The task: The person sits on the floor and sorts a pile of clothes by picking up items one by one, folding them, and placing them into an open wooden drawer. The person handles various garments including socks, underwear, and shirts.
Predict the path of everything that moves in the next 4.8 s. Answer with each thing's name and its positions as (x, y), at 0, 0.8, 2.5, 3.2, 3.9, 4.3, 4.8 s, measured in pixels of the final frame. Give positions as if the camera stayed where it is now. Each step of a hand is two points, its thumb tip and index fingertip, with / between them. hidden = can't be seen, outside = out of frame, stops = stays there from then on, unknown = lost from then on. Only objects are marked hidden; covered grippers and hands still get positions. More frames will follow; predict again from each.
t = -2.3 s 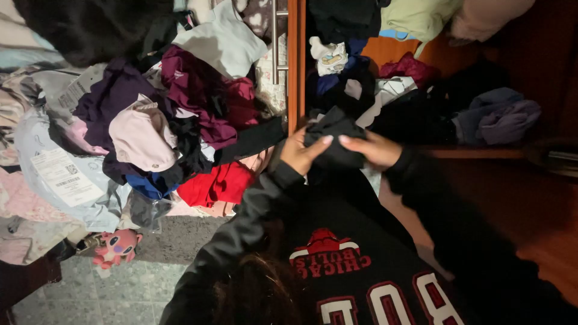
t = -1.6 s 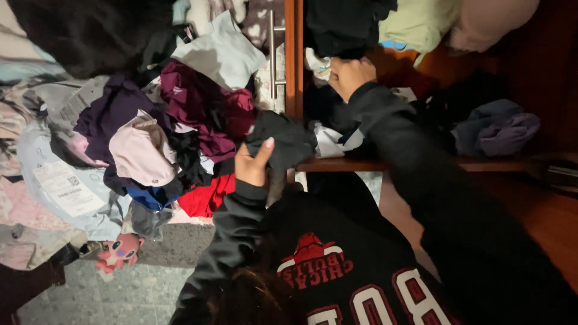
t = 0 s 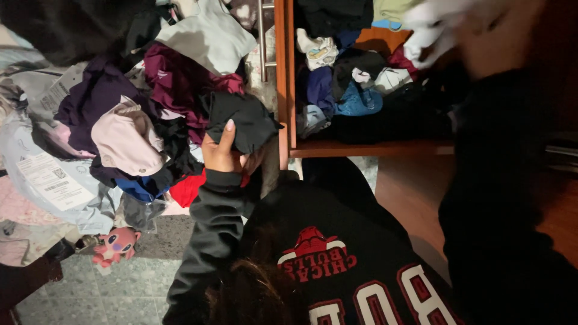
small folded black garment: (242, 122) (236, 129) (231, 133) (238, 124) (198, 120) (147, 108) (139, 129)
white top: (435, 27) hidden (454, 15) (328, 51) (152, 103) (109, 84) (102, 110)
small pale lilac garment: hidden (416, 12) (414, 56) (414, 56) (414, 56) (418, 50) (448, 30)
left hand: (231, 125)/(233, 113) (225, 133)/(227, 122) (222, 137)/(225, 126) (224, 128)/(226, 114) (156, 123)/(155, 107) (105, 106)/(101, 104) (102, 125)/(91, 117)
right hand: (438, 29)/outside (417, 28)/(426, 13) (400, 4)/outside unknown

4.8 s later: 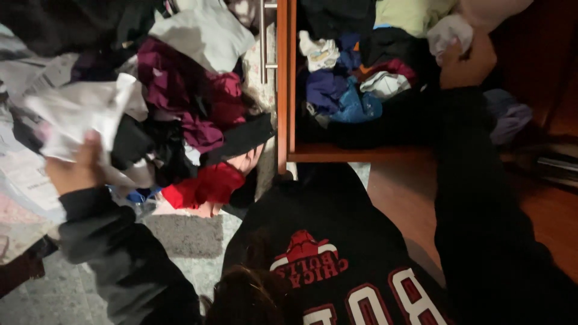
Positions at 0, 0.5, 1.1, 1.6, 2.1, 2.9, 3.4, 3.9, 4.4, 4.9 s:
small folded black garment: (132, 143) (128, 129) stops
small pale lilac garment: (449, 36) hidden hidden hidden hidden outside stops
teal blue lace garment: (358, 104) (358, 104) (357, 98) hidden hidden outside stops
black bandeau top: hidden (365, 131) (365, 131) (365, 131) (364, 120) (400, 180) (302, 79) (381, 275) hidden hidden
left hand: (91, 134)/(79, 124) (99, 162)/(61, 159) (139, 153)/(136, 152) (253, 168)/(253, 159) (256, 167)/(256, 157) (336, 121)/(310, 69) (91, 47)/(130, 36) (273, 141)/(264, 68) outside unknown
right hand: (451, 36)/(460, 26) (386, 4)/outside (374, 98)/(370, 88) (397, 52)/(408, 21) (378, 121)/(366, 97) (421, 40)/outside outside outside unknown

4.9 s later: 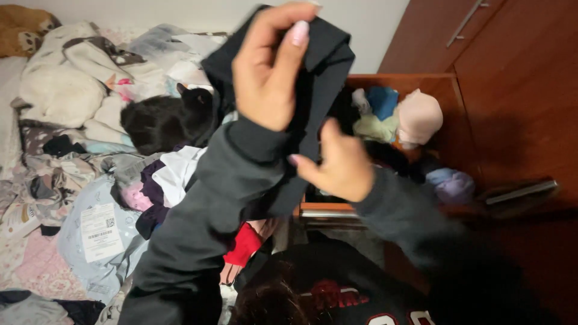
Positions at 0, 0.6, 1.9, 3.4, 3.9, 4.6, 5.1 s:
black bandeau top: (307, 90) (332, 120) (343, 162) (363, 205) (439, 166) (440, 190) (440, 190)
light grey underwear: (379, 191) (379, 191) (379, 191) (379, 191) (379, 191) (379, 191) (402, 149)
left hand: (300, 33)/(302, 15) (193, 39)/(178, 41) (283, 181)/(284, 166) (342, 197)/(338, 177) (318, 191)/(320, 187) (313, 198)/(314, 193) (294, 223)/(296, 220)
right hand: (298, 159)/(304, 124) (471, 88)/(456, 87) (360, 144)/(336, 142) (384, 208)/(370, 204) (456, 165)/(455, 171) (390, 199)/(386, 174) (415, 151)/(414, 138)

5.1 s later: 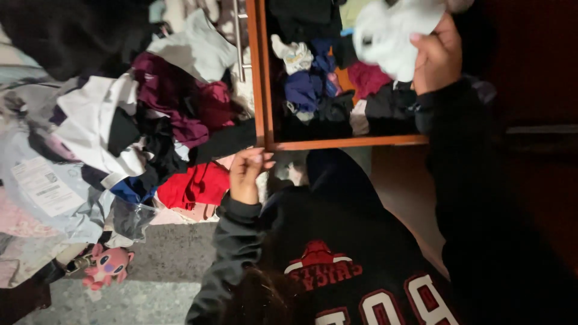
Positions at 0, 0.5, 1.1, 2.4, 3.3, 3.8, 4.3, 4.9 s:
light grey underwear: (396, 34) (265, 135) (200, 266) (233, 246) (219, 247) (255, 187) (232, 200) (226, 219)
black strappy bra: (336, 108) (326, 123) (317, 136) (201, 229) (191, 225) (220, 185) (197, 194) (197, 210)
dark rolled garment: hidden hidden hidden (316, 148) outside outside stops
black and grey sock: hidden hidden hidden hidden hidden (218, 173) (197, 242) (193, 265)
indigo underwear: (304, 90) (304, 90) (304, 90) (304, 90) (304, 90) (304, 90) (304, 90) (313, 69)
left hand: (256, 157)/(258, 152) (251, 153)/(243, 130) (172, 287)/(173, 279) (185, 245)/(188, 247) (179, 248)/(174, 252) (217, 206)/(214, 189) (205, 223)/(208, 214) (200, 238)/(207, 227)
right hand: (414, 36)/(415, 11) (329, 135)/(313, 117) (332, 110)/(321, 106) (330, 162)/(315, 136) outside (247, 183)/(231, 172) (288, 142)/(262, 125) (323, 41)/(316, 37)

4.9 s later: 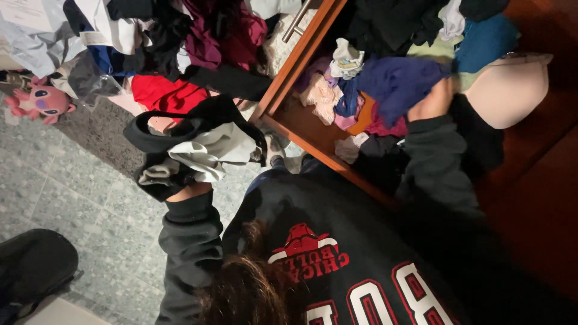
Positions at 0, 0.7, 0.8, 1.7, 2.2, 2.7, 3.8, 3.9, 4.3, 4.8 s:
light grey underwear: (215, 151) hidden hidden (91, 48) stops
black strappy bra: (190, 122) hidden hidden (101, 24) stops
black and grey sock: (161, 176) hidden hidden hidden (107, 79) (131, 113) (156, 103) (141, 101) stops
indigo underwear: (400, 84) (170, 102) (144, 62) outside stops
white printed sock: (346, 60) (346, 60) (346, 60) (346, 60) (331, 69) (384, 86) (379, 97) (361, 100) stops
pale pink lace underwear: (321, 97) (321, 97) (321, 97) (321, 97) (321, 97) (321, 97) (321, 97) (321, 97) (280, 128) (291, 138)
small navy underwear: (348, 97) (348, 97) (348, 97) (348, 97) (348, 97) (348, 97) (348, 97) (343, 98) (325, 101) (324, 110)
left hand: (185, 154)/(197, 147) (212, 95)/(219, 71) (160, 51)/(165, 23) (37, 32)/(51, 40) (91, 118)/(104, 120) (149, 124)/(133, 123) (195, 120)/(181, 125) (186, 124)/(174, 127) (177, 134)/(160, 128) (164, 131)/(150, 123)
right hand: (433, 70)/(432, 61) (252, 157)/(231, 129) (254, 152)/(244, 121) (326, 131)/(325, 115) (323, 106)/(322, 92) (369, 95)/(381, 96) (349, 113)/(351, 91) (322, 111)/(326, 80) (305, 122)/(301, 112) (303, 118)/(307, 103)

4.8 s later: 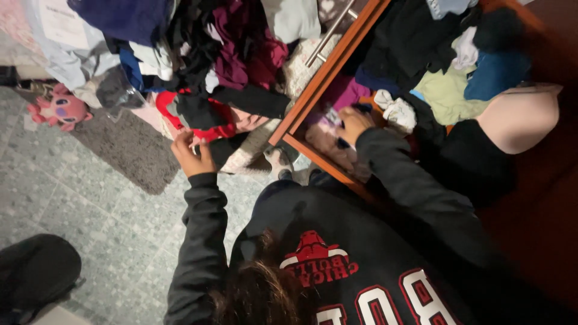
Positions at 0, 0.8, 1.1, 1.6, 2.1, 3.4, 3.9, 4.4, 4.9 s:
small navy underwear: (359, 124) (365, 144) (370, 141) (370, 141) (370, 141) (370, 141) hidden hidden hidden
magenta underwear: (344, 93) (344, 93) (360, 95) (381, 127) (386, 117) (391, 105) (365, 156) (398, 134) (364, 112)
left hand: (203, 140)/(191, 132) (348, 143)/(345, 119) (347, 162)/(345, 143) (367, 126)/(353, 82) (360, 88)/(352, 65) (273, 44)/(282, 54) (351, 97)/(370, 71) (302, 63)/(299, 45) (330, 82)/(350, 85)
right hand: (334, 130)/(338, 115) (385, 147)/(381, 145) (368, 122)/(362, 108) (381, 101)/(382, 77) (390, 114)/(389, 97) (523, 70)/(521, 75) (389, 125)/(408, 77) (452, 118)/(401, 70) (404, 78)/(376, 69)

